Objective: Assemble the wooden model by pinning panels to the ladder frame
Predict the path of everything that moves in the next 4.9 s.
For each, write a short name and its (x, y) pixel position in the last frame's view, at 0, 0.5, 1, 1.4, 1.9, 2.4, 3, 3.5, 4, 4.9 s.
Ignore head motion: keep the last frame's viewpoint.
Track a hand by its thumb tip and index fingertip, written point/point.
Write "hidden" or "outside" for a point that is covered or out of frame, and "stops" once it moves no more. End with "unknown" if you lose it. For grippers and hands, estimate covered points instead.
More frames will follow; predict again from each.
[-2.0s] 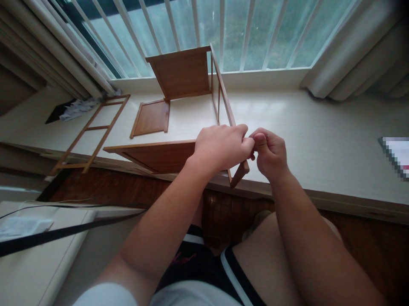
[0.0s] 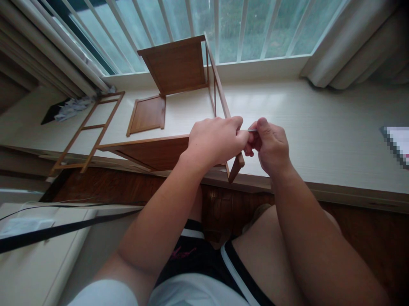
right hand: (267, 120)/(251, 138) (260, 127)/(248, 139) (262, 126)/(249, 137) (261, 125)/(248, 136) (264, 124)/(247, 139) (261, 113)/(255, 143) (261, 118)/(255, 142) (259, 118)/(256, 140) (265, 116)/(255, 139) (266, 116)/(261, 134)

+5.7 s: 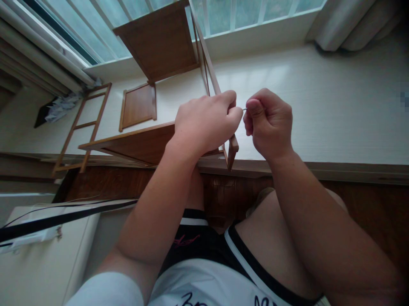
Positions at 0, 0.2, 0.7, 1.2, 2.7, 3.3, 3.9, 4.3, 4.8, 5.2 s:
wooden frame with attached panels: (195, 88) (195, 88) (195, 88) (195, 89) (204, 100) (204, 99) (203, 96) (200, 94) stops
right hand: (254, 104)/(248, 116) (254, 106)/(246, 116) (255, 102)/(249, 116) (254, 100)/(248, 115) (256, 95)/(252, 113) (257, 96)/(251, 113) (253, 99)/(247, 110) (255, 95)/(250, 109) stops

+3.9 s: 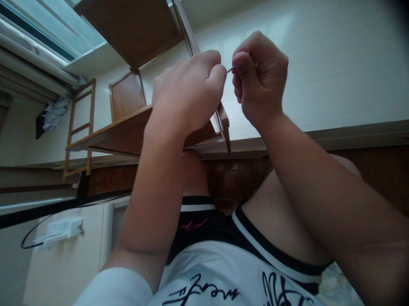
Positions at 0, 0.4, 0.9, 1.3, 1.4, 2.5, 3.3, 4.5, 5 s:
right hand: (240, 53)/(236, 75) (242, 46)/(240, 73) (241, 47)/(239, 74) (241, 47)/(241, 74) (241, 47)/(240, 74) (243, 37)/(240, 86) (242, 50)/(240, 76) (246, 26)/(248, 79) (241, 48)/(243, 82)

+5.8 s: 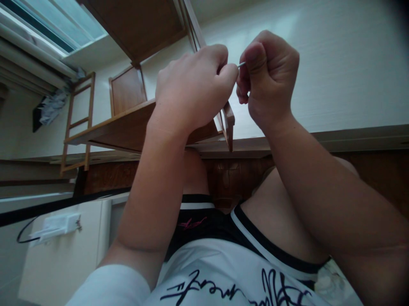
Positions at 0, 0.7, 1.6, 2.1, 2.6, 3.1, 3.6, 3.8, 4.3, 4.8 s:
small metal hex key: (242, 65) (242, 63) (240, 63) (240, 62) (237, 66) (234, 67) (229, 70) (228, 72) (226, 75) (227, 77)
wooden frame with attached panels: (181, 60) (181, 60) (181, 58) (182, 59) (182, 59) (171, 59) (163, 56) (164, 60) stops
left hand: (224, 71)/(222, 84) (224, 71)/(221, 84) (224, 70)/(222, 84) (225, 72)/(223, 86) (225, 70)/(220, 84) (222, 73)/(217, 79) (220, 77)/(216, 81) stops
right hand: (252, 41)/(248, 74) (253, 39)/(250, 72) (252, 46)/(246, 74) (253, 30)/(245, 82) (242, 33)/(243, 77) (249, 41)/(240, 80) (243, 52)/(236, 84) (242, 54)/(236, 86) (243, 55)/(234, 87) (237, 69)/(232, 88)

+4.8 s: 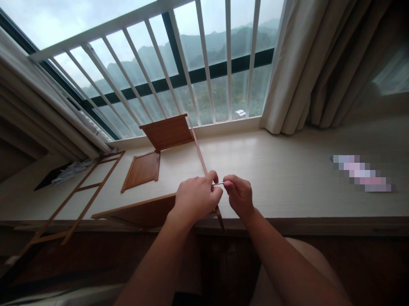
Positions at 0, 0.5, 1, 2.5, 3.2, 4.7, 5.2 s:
right hand: (225, 183)/(223, 188) (225, 185)/(223, 189) (225, 174)/(225, 191) (225, 182)/(225, 189) (227, 184)/(224, 190) (225, 187)/(223, 187) (224, 179)/(227, 192)

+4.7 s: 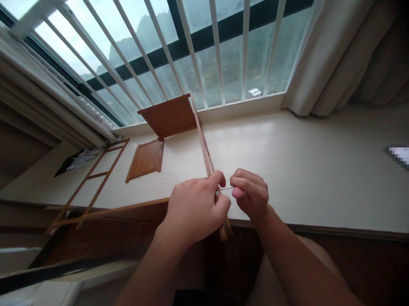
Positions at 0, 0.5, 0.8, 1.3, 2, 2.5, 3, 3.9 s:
right hand: (234, 194)/(231, 191) (234, 182)/(236, 197) (231, 174)/(241, 199) (234, 179)/(239, 199) (235, 178)/(236, 197) (236, 180)/(235, 196) (234, 187)/(233, 191) (235, 179)/(236, 198)

